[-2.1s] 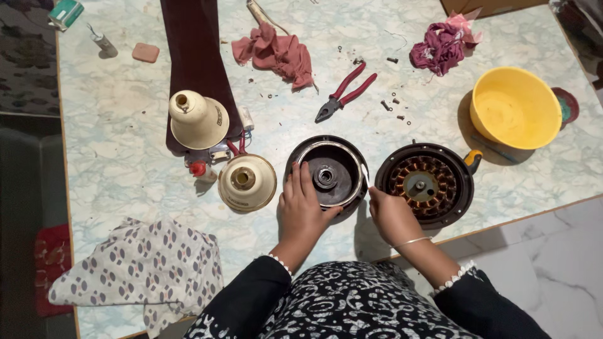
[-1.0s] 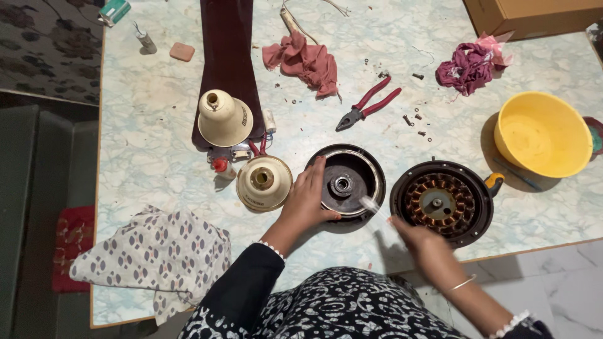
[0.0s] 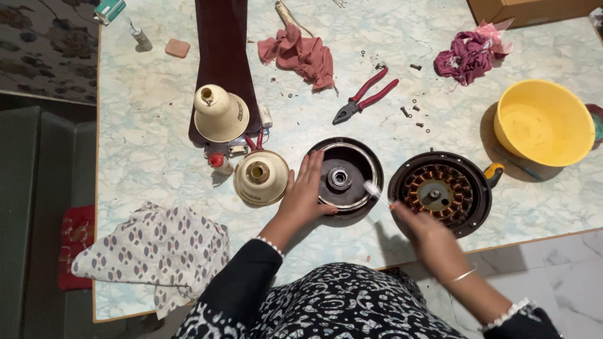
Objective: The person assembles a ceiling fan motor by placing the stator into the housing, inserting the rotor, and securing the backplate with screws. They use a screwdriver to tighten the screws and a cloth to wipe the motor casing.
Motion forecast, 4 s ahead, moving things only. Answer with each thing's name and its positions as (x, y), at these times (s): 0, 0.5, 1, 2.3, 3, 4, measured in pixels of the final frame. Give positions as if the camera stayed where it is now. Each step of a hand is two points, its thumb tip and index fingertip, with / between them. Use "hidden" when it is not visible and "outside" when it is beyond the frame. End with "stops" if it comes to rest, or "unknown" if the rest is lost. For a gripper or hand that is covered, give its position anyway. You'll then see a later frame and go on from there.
white and orange toothbrush: (390, 204) (375, 217) (392, 201) (387, 201) (363, 166) hidden
left hand: (335, 213)/(319, 154) (353, 212)/(319, 153) (340, 213)/(323, 147) (350, 212)/(319, 152) (339, 212)/(320, 153) (338, 213)/(319, 156)
right hand: (409, 232)/(393, 207) (398, 233)/(384, 210) (409, 227)/(394, 205) (403, 217)/(392, 199) (381, 169)/(377, 166) (358, 194)/(360, 192)

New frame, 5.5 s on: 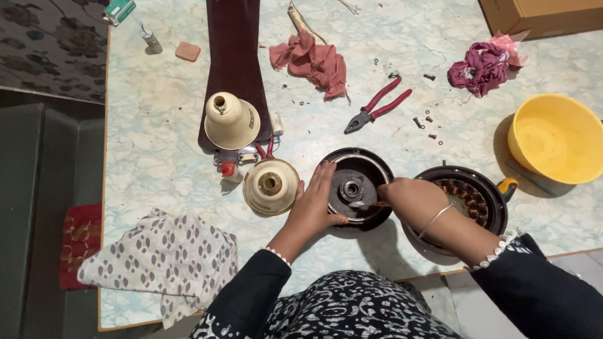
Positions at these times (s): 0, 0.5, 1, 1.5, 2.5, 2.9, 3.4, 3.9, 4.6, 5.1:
white and orange toothbrush: (376, 204) (463, 157) (464, 162) (464, 164) stops
salmon pink cloth: (312, 62) (312, 62) (312, 62) (312, 62) (356, 139) (379, 178) (386, 179) (421, 149) (389, 172) (330, 160)
dark bowl-shaped motor housing with silver ring: (352, 188) (355, 194) (353, 191) (353, 194) (362, 205) (362, 205) (362, 205) (358, 193) stops
left hand: (346, 224)/(332, 164) (347, 201)/(329, 164) (345, 187)/(329, 158) (346, 183)/(328, 157) (374, 149)/(368, 131) (370, 164)/(381, 152) (386, 173)/(386, 155) (369, 215)/(341, 156) (353, 234)/(325, 172) (348, 233)/(314, 173)
right hand: (394, 199)/(390, 199) (483, 170)/(487, 167) (474, 175)/(473, 167) (376, 119)/(377, 98) (401, 131)/(393, 124) (387, 178)/(381, 142) (407, 176)/(402, 150) (428, 167)/(428, 150) (387, 184)/(388, 182) (331, 164)/(334, 158)

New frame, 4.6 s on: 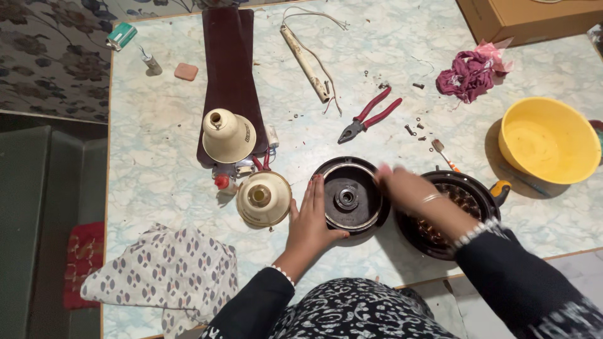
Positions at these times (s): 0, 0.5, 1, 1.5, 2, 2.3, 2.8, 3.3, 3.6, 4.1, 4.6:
salmon pink cloth: (382, 175) (323, 166) (343, 227) (374, 210) (328, 174) (335, 186) (338, 188) (341, 199) (333, 208) (352, 181) (371, 165)
left hand: (348, 237)/(317, 177) (342, 236)/(307, 178) (339, 237)/(304, 183) (340, 239)/(311, 181) (339, 238)/(311, 181) (337, 242)/(316, 183) stops
right hand: (379, 187)/(380, 185) (323, 169)/(326, 163) (355, 247)/(353, 243) (372, 211)/(376, 208) (330, 192)/(333, 181) (336, 211)/(324, 200) (349, 201)/(337, 195) (358, 214)/(355, 199) (343, 218)/(341, 205) (360, 171)/(353, 174) (371, 162)/(372, 153)

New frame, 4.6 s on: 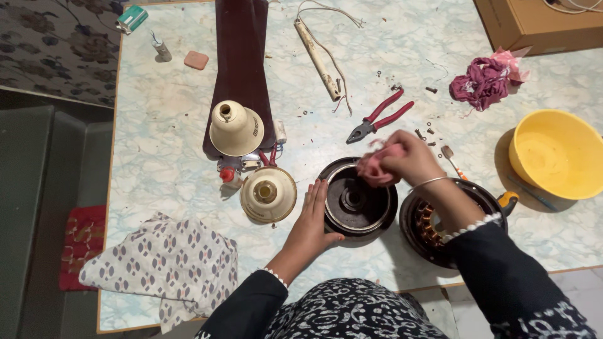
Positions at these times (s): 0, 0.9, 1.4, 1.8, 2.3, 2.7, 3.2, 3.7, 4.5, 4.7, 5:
salmon pink cloth: (379, 165) (351, 202) (354, 196) (351, 183) (365, 86) (340, 80) stops
dark motor cover with copper-wound stator: (452, 222) (452, 222) (452, 222) (452, 222) (452, 222) (452, 222) (452, 222) (464, 220) (462, 212) stops
yellow and black screwdriver: (509, 202) (509, 202) (509, 202) (509, 202) (509, 202) (509, 202) (509, 202) (510, 201) (532, 256) (547, 272) (546, 233)
left hand: (342, 240)/(323, 182) (341, 239)/(323, 180) (341, 240)/(325, 181) (342, 239)/(322, 179) (343, 239)/(325, 180) (343, 237)/(329, 179) (350, 205)/(333, 172) (367, 212)/(352, 182) (364, 226)/(364, 221) (389, 233)/(388, 226) (440, 241)/(431, 222)
right hand: (380, 162)/(382, 152) (355, 223)/(357, 220) (356, 210)/(360, 197) (352, 169)/(352, 171) (373, 89)/(383, 84) (420, 147)/(423, 150) (521, 212)/(513, 219) (481, 210)/(471, 213) (538, 240)/(570, 248) (514, 258)/(555, 278) (522, 234)/(540, 246)

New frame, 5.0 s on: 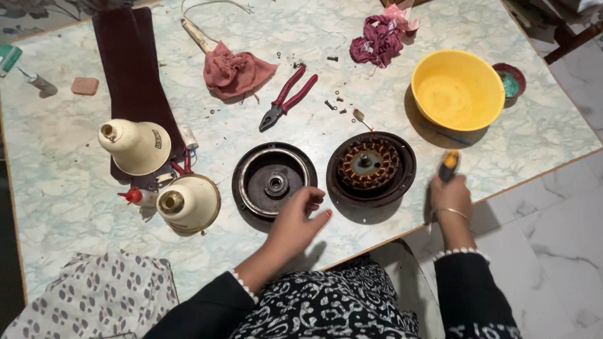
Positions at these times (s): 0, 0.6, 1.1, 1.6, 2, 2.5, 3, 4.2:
dark motor cover with copper-wound stator: (371, 169) (371, 169) (364, 175) (368, 173) (361, 177) (363, 169) (358, 162) (266, 166)
yellow and black screwdriver: (448, 169) (409, 137) (412, 146) stops
left hand: (333, 210)/(326, 194) (305, 216)/(298, 200) (262, 196)/(260, 189) (244, 199)/(245, 193) (341, 187)/(337, 176) (350, 177)/(344, 158) (363, 177)/(347, 143) (265, 155)/(288, 158)
right hand: (433, 177)/(453, 182) (411, 148)/(424, 134) (382, 190)/(383, 177) (382, 180)/(380, 168) (380, 190)/(384, 177) (379, 185)/(378, 174) (363, 187)/(359, 173) (317, 159)/(325, 162)

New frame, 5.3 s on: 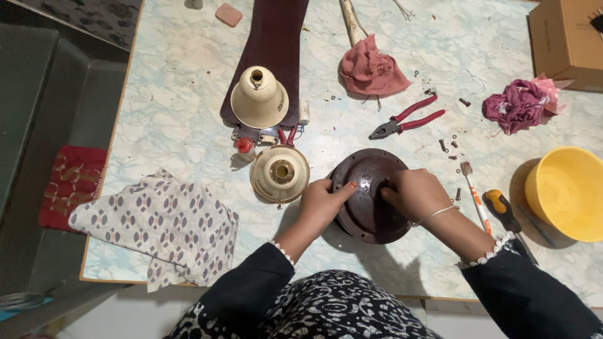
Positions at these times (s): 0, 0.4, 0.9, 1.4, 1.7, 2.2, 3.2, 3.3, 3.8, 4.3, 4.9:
dark motor cover with copper-wound stator: (374, 195) (372, 195) (372, 193) (370, 195) (369, 196) (373, 197) (365, 197) (366, 197) (365, 201) stops
left hand: (353, 186)/(342, 198) (351, 189)/(338, 197) (347, 190)/(330, 193) (347, 191)/(324, 191) (346, 193)/(322, 194) (346, 191)/(329, 170) (346, 195)/(334, 165) (347, 196)/(335, 164) (337, 170)/(336, 166) (336, 170)/(338, 164) (330, 176)/(327, 168)
right hand: (385, 194)/(396, 194) (381, 195)/(393, 196) (377, 194)/(388, 195) (375, 195)/(386, 197) (376, 196)/(385, 197) (412, 168)/(411, 166) (397, 190)/(400, 175) (397, 191)/(400, 175) (398, 188)/(397, 177) (395, 180)/(388, 175) (405, 196)/(401, 192)

